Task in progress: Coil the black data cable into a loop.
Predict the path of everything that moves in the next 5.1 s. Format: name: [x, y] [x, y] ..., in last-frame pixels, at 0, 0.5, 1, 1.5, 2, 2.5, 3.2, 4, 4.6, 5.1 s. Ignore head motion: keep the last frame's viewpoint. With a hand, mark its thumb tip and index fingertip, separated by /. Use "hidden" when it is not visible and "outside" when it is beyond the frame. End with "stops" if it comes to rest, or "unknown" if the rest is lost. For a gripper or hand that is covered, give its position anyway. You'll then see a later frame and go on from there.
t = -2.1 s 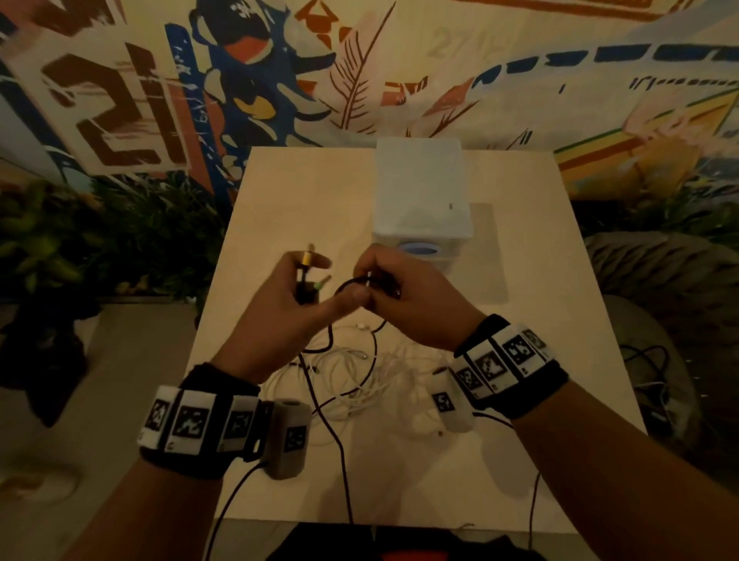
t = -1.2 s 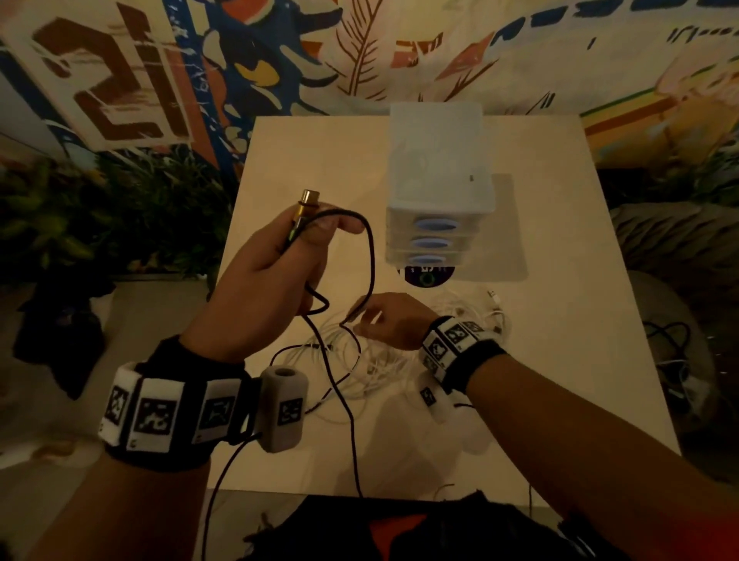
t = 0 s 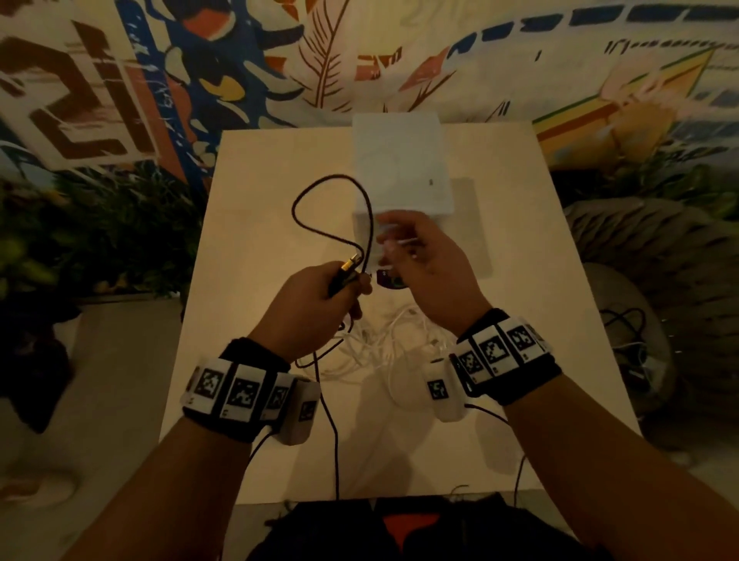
black data cable: [346, 278] [328, 275] [324, 256] [416, 311] [488, 374] [538, 437] [433, 374] [463, 431] [472, 422] [434, 366]
left hand: [361, 273]/[369, 289] [324, 224]/[341, 247] [312, 238]/[328, 252] [346, 212]/[346, 237] [464, 269]/[456, 285] [572, 311]/[542, 329] [435, 238]/[462, 269] [477, 302]/[515, 238] [500, 276]/[502, 273] [357, 168]/[371, 214]
right hand: [389, 246]/[383, 225] [360, 317]/[361, 321] [438, 228]/[421, 233] [623, 401]/[605, 411] [592, 515]/[598, 530] [548, 327]/[527, 361] [476, 466]/[462, 474] [479, 297]/[476, 263] [516, 253]/[480, 196] [435, 409]/[467, 436]

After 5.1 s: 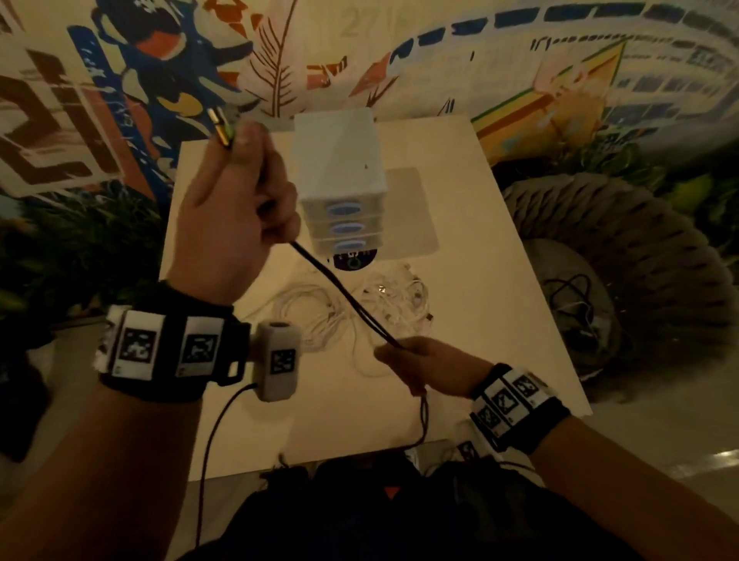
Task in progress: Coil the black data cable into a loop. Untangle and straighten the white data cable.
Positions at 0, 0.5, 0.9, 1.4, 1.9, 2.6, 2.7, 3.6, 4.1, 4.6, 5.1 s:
black data cable: [352, 301] [362, 344] [360, 370] [350, 369] [357, 388] [383, 370] [380, 369] [382, 357] [353, 369] [363, 363] [363, 360]
white data cable: hidden hidden [409, 319] [404, 334] [419, 343] [412, 331] [410, 323] [400, 308] [421, 311] [408, 309] [397, 307]
tangle of white cables: [395, 301] [395, 301] [395, 301] [395, 301] [395, 301] [401, 293] [401, 293] [399, 288] [407, 309] [411, 313] [403, 314]
left hand: [254, 131]/[269, 166] [320, 216]/[319, 244] [345, 267]/[349, 288] [347, 290]/[351, 305] [376, 316]/[373, 324] [398, 297]/[400, 297] [387, 298]/[389, 298] [409, 289]/[388, 288] [355, 296]/[343, 300] [386, 287]/[369, 289] [393, 297]/[371, 281]
right hand: [370, 349]/[401, 371] [457, 450]/[450, 426] [431, 330]/[424, 312] [428, 333]/[435, 325] [437, 348]/[441, 343] [428, 343]/[427, 344] [422, 335]/[422, 335] [403, 310]/[400, 306] [463, 290]/[453, 299] [427, 310]/[431, 318] [402, 310]/[408, 305]

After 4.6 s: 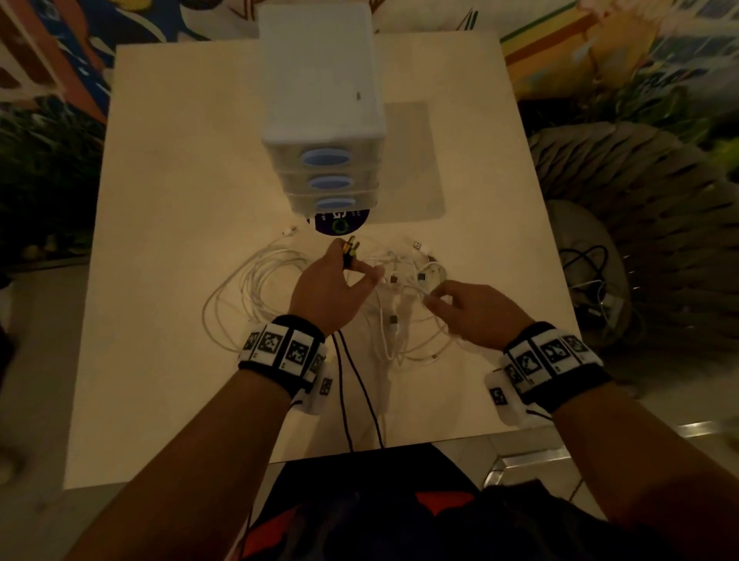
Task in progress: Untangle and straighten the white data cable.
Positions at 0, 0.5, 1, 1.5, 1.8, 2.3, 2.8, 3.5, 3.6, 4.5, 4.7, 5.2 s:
black data cable: [345, 359] [345, 352] [340, 355] [335, 353] [327, 347] [331, 345] [336, 352] [308, 352] [310, 351] [334, 352] [328, 354] [322, 356]
white data cable: [404, 295] [390, 290] [378, 278] [363, 282] [381, 277] [365, 269] [377, 273] [392, 271] [389, 277] [401, 283] [386, 284] [382, 289]
tangle of white cables: [408, 301] [399, 301] [389, 300] [384, 304] [386, 294] [383, 288] [389, 303] stops
left hand: [378, 267]/[356, 266] [387, 278]/[361, 253] [367, 285]/[353, 267] [366, 281]/[348, 270] [348, 266]/[330, 262] [344, 250]/[326, 251] [372, 262]/[364, 239] [300, 259]/[289, 256] [307, 263]/[294, 260] [353, 271]/[343, 262] [350, 267]/[331, 251] [340, 265]/[317, 270]
right hand: [427, 297]/[431, 305] [396, 294]/[404, 286] [388, 278]/[385, 279] [357, 268]/[359, 277] [422, 260]/[427, 263] [391, 281]/[395, 286] [377, 281]/[381, 271] [466, 269]/[438, 258] [454, 273]/[434, 272] [449, 269]/[427, 267] [428, 265]/[424, 285] [424, 307]/[431, 308]

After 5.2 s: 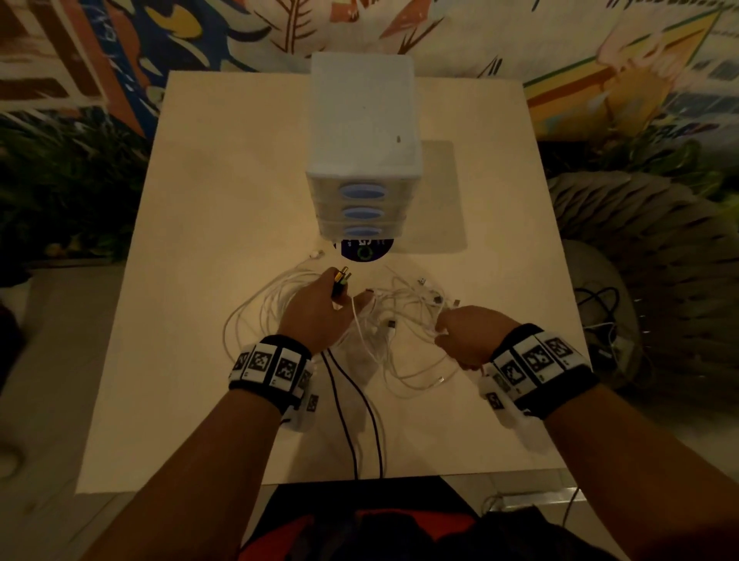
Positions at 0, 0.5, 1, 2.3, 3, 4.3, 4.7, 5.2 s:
black data cable: [342, 379] [336, 381] [337, 374] [342, 367] [330, 401] [337, 384] [336, 372] [345, 386]
white data cable: [404, 318] [389, 312] [371, 296] [371, 284] [400, 272] [384, 267] [363, 295] [393, 221]
left hand: [366, 293]/[343, 295] [350, 303]/[340, 294] [342, 286]/[335, 269] [356, 272]/[342, 274] [342, 322]/[327, 315] [352, 300]/[334, 292] [339, 282]/[318, 288] [382, 298]/[349, 279]
right hand: [443, 339]/[449, 340] [417, 311]/[416, 317] [386, 291]/[384, 294] [380, 301]/[376, 274] [434, 255]/[426, 259] [405, 266]/[398, 232] [381, 304]/[384, 308] [414, 225]/[401, 239]

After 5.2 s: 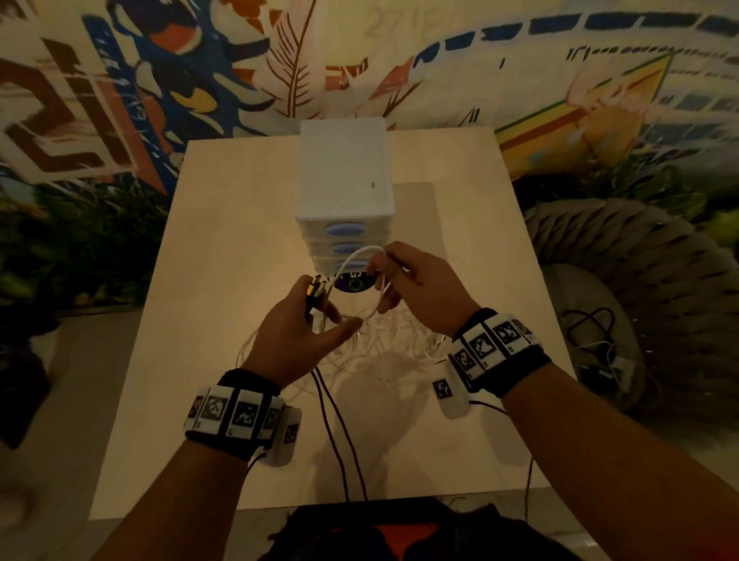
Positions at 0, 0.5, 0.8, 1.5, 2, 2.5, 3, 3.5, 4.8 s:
black data cable: [327, 399] [342, 381] [332, 383] [358, 390] [329, 401] [335, 398] [328, 385] [339, 396] [346, 415]
white data cable: [364, 252] [377, 267] [382, 257] [436, 304] [438, 244] [425, 236] [408, 316] [432, 253] [393, 378]
left hand: [358, 319]/[330, 304] [361, 290]/[367, 278] [344, 287]/[327, 297] [381, 297]/[371, 298] [344, 326]/[331, 301] [359, 295]/[341, 288] [366, 278]/[335, 271] [363, 309]/[356, 300] [379, 307]/[381, 332]
right hand: [381, 255]/[373, 267] [357, 332]/[355, 310] [431, 291]/[426, 309] [345, 351]/[345, 344] [411, 252]/[390, 276] [401, 258]/[383, 253] [368, 310]/[361, 327] [447, 239]/[428, 266] [483, 340]/[472, 311]

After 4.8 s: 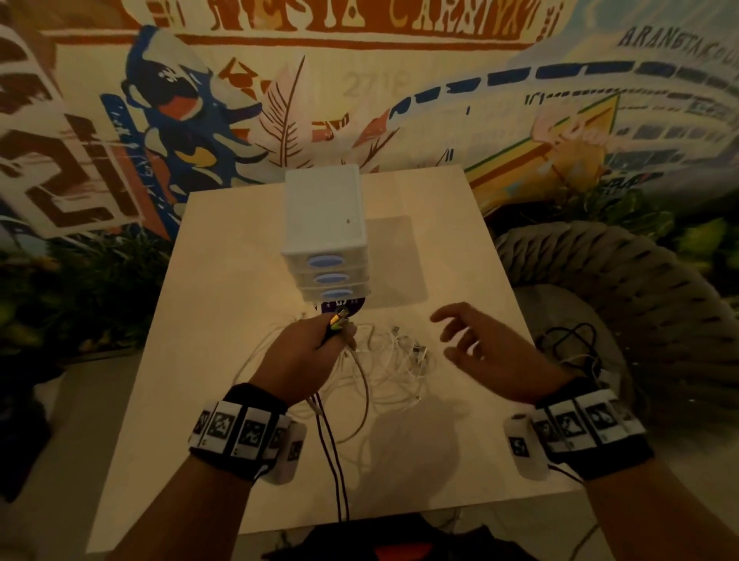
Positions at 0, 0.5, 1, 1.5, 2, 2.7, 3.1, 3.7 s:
black data cable: [323, 422] [332, 443] [327, 460] [333, 431] [303, 447] [234, 432] [251, 469] [285, 439]
white data cable: [365, 387] [383, 407] [387, 424] [389, 422] [349, 400] [259, 447] [287, 455] [275, 430]
left hand: [350, 324]/[354, 347] [373, 359]/[369, 378] [376, 383]/[376, 369] [356, 338]/[368, 341] [331, 341]/[341, 350] [175, 268]/[206, 269] [235, 298]/[269, 296] [232, 283]/[247, 344]
right hand: [445, 349]/[433, 323] [417, 302]/[391, 318] [442, 303]/[429, 313] [372, 351]/[360, 371] [342, 355]/[345, 318] [530, 553]/outside outside/[501, 536] [273, 412]/[284, 458]

